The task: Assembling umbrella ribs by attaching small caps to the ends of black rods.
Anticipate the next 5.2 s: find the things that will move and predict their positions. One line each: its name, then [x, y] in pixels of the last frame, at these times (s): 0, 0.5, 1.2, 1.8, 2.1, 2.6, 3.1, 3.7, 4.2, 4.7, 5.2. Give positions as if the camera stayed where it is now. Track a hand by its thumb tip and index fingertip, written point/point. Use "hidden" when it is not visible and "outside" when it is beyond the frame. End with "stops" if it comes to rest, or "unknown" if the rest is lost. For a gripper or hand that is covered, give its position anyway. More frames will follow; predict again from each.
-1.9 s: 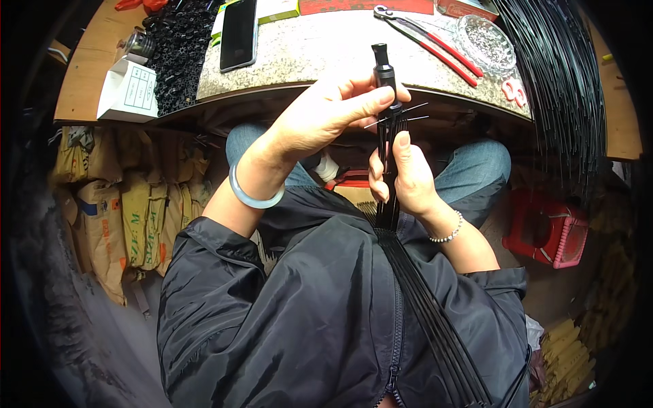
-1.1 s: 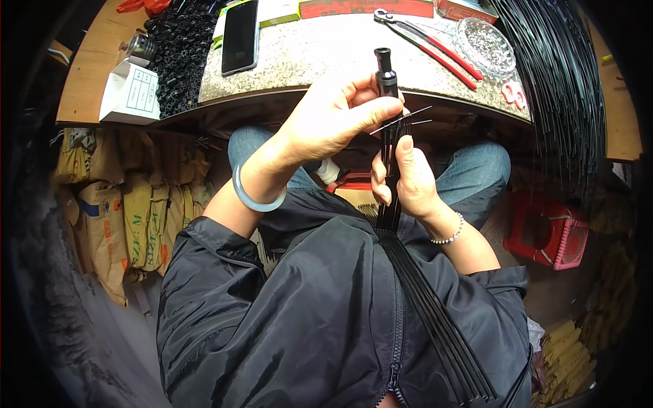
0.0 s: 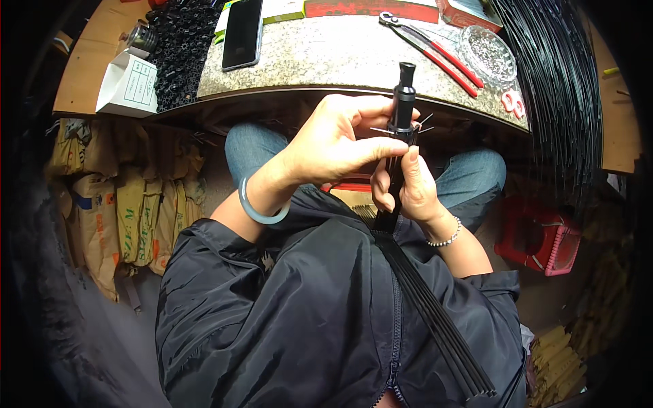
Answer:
black umbrella rib assembly with runner: [395, 168] [407, 207] [401, 107] [380, 124] [383, 127] [377, 127] [375, 130] [373, 127] [374, 125] [333, 96] [342, 97]
left hand: [398, 146]/[410, 114] [396, 202]/[414, 176] [396, 113]/[395, 62] [382, 97]/[383, 74] [384, 98]/[386, 76] [386, 93]/[377, 66] [389, 100]/[380, 73] [378, 110]/[376, 71] [367, 111]/[395, 85] [384, 85]/[398, 67] [382, 80]/[389, 65]
right hand: [417, 147]/[384, 185] [417, 205]/[376, 188] [417, 102]/[377, 112] [395, 122]/[386, 115] [393, 109]/[381, 106] [389, 119]/[394, 110] [389, 116]/[392, 106] [387, 111]/[375, 99] [382, 111]/[376, 107] [338, 164]/[363, 104] [375, 119]/[390, 109]

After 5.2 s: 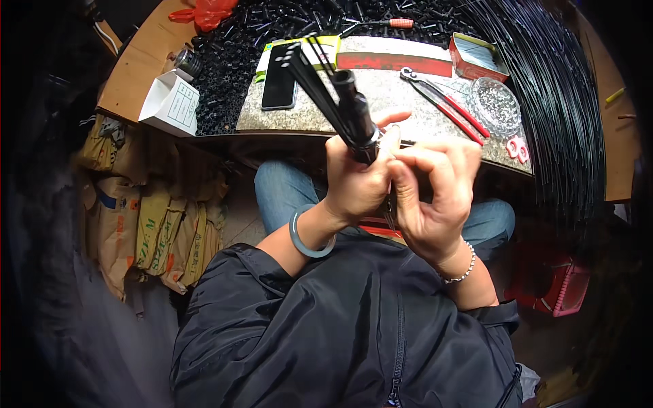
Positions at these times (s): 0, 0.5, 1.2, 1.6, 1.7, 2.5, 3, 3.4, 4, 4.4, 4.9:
black umbrella rib assembly with runner: [364, 148] [337, 154] [335, 143] [357, 128] [355, 128] [361, 136] [365, 143] [362, 138] [360, 148] [359, 151] [371, 157]
red-handled pincers: [443, 100] [443, 100] [438, 96] [434, 95] [442, 90] [427, 173] [434, 175] [433, 171] [422, 187] [424, 188] [431, 189]
left hand: [397, 135]/[404, 122] [376, 140]/[388, 123] [372, 133]/[380, 120] [391, 117]/[398, 103] [384, 114]/[393, 102] [389, 135]/[400, 127] [395, 139]/[407, 127] [394, 133]/[402, 124] [393, 146]/[407, 134] [391, 153]/[406, 138] [390, 162]/[418, 139]
right hand: [389, 168]/[401, 160] [428, 246]/[450, 244] [441, 127]/[452, 121] [447, 120]/[457, 113] [453, 121]/[462, 118] [454, 226]/[470, 220] [453, 215]/[464, 200] [448, 221]/[463, 206] [442, 238]/[448, 197] [443, 245]/[445, 213] [451, 230]/[437, 187]

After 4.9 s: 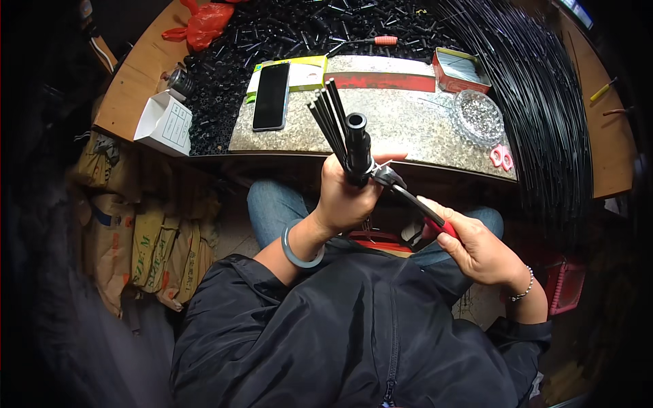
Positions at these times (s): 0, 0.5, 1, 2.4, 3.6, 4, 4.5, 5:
black umbrella rib assembly with runner: [358, 174] [357, 170] [359, 166] [362, 164] [354, 168] [353, 166] [375, 175] [377, 178]
red-handled pincers: [415, 203] [421, 200] [421, 191] [425, 188] [418, 212] [400, 215] [467, 152] [443, 175]
left hand: [377, 178]/[402, 156] [380, 168]/[401, 153] [386, 158]/[399, 143] [371, 169]/[393, 152] [390, 148]/[402, 134] [390, 142]/[399, 130] [408, 163]/[411, 147] [407, 173]/[413, 143]
right hand: [438, 239]/[423, 200] [438, 232]/[428, 209] [441, 227]/[436, 183] [441, 220]/[460, 212] [432, 256]/[430, 260] [393, 255]/[402, 244] [384, 203]/[406, 161] [384, 195]/[390, 181]

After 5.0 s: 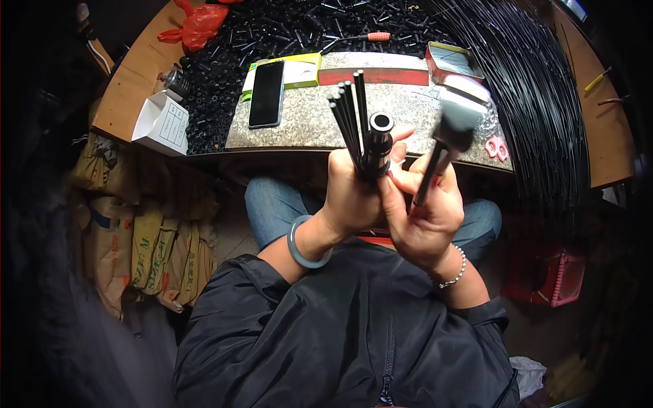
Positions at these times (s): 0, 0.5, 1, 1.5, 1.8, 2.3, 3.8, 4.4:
black umbrella rib assembly with runner: [372, 169] [356, 155] [364, 159] [337, 139] [343, 138] [343, 154] [355, 153] [325, 143]
red-handled pincers: [437, 163] [468, 131] [416, 123] [422, 161] [421, 162] [413, 196] [412, 187] [452, 96]
left hand: [402, 164]/[407, 133] [388, 140]/[395, 126] [386, 146]/[399, 140] [359, 122]/[368, 109] [362, 129]/[373, 112] [376, 138]/[388, 128] [380, 142]/[388, 131] [364, 140]/[373, 126]
right hand: [379, 185]/[385, 170] [403, 180]/[420, 157] [394, 166]/[406, 150] [446, 193]/[448, 175] [448, 188]/[454, 175] [434, 229]/[447, 228] [415, 209]/[424, 218] [479, 120]/[478, 117]

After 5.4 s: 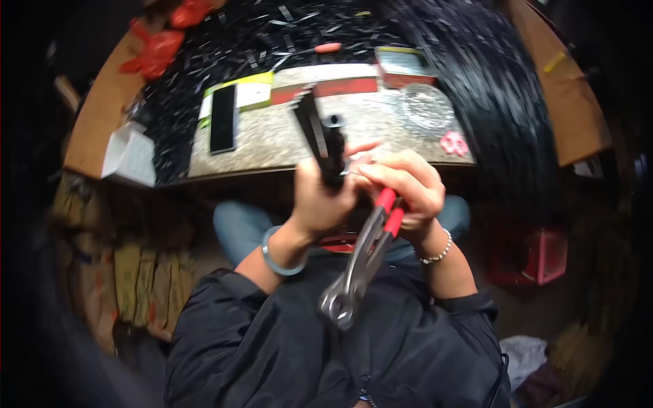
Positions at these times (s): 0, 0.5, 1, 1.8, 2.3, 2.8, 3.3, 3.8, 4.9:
black umbrella rib assembly with runner: [333, 175] [298, 182] [282, 178] [304, 177] [311, 180] [306, 177] [290, 160] [291, 158] [194, 199]
red-handled pincers: [369, 250] [358, 251] [369, 254] [373, 255] [340, 273] [341, 210] [359, 183] [358, 183] [366, 141]
left hand: [359, 163]/[367, 147] [336, 169]/[341, 154] [330, 167]/[327, 168] [349, 171]/[355, 178] [339, 172]/[352, 147] [340, 178]/[347, 156] [317, 149]/[329, 134] [320, 146]/[329, 132] [198, 170]/[222, 153]
right hand: [363, 179]/[369, 165] [346, 183]/[354, 168] [359, 184]/[369, 171] [350, 182]/[358, 167] [318, 184]/[324, 173] [323, 173]/[321, 149] [384, 217]/[372, 203] [380, 212]/[377, 218] [345, 285]/[339, 240]

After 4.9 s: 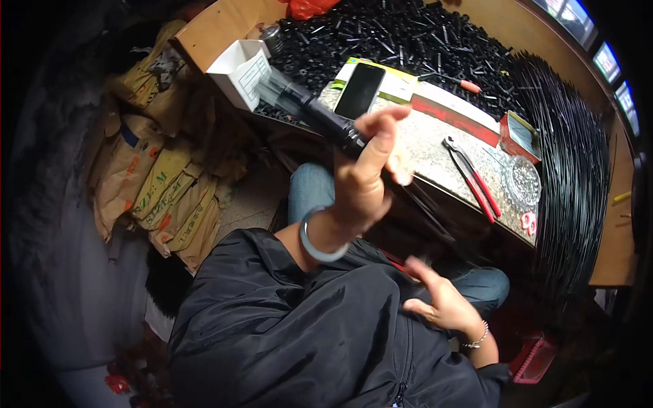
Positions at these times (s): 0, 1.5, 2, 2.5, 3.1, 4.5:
black umbrella rib assembly with runner: [355, 145] [458, 225] [454, 225] [456, 222] [470, 221] [474, 219]
small black notched cap: hidden [522, 137] [520, 146] [519, 162] [516, 177] [499, 185]
left hand: [380, 124]/[410, 125] [517, 128]/[528, 121] [513, 146]/[528, 136] [511, 157]/[525, 150] [505, 180]/[518, 165] [495, 199]/[507, 178]
right hand: [414, 294]/[424, 254] [468, 220]/[455, 225] [465, 212]/[447, 206] [465, 211]/[448, 205] [473, 217]/[456, 201] [491, 211]/[486, 210]

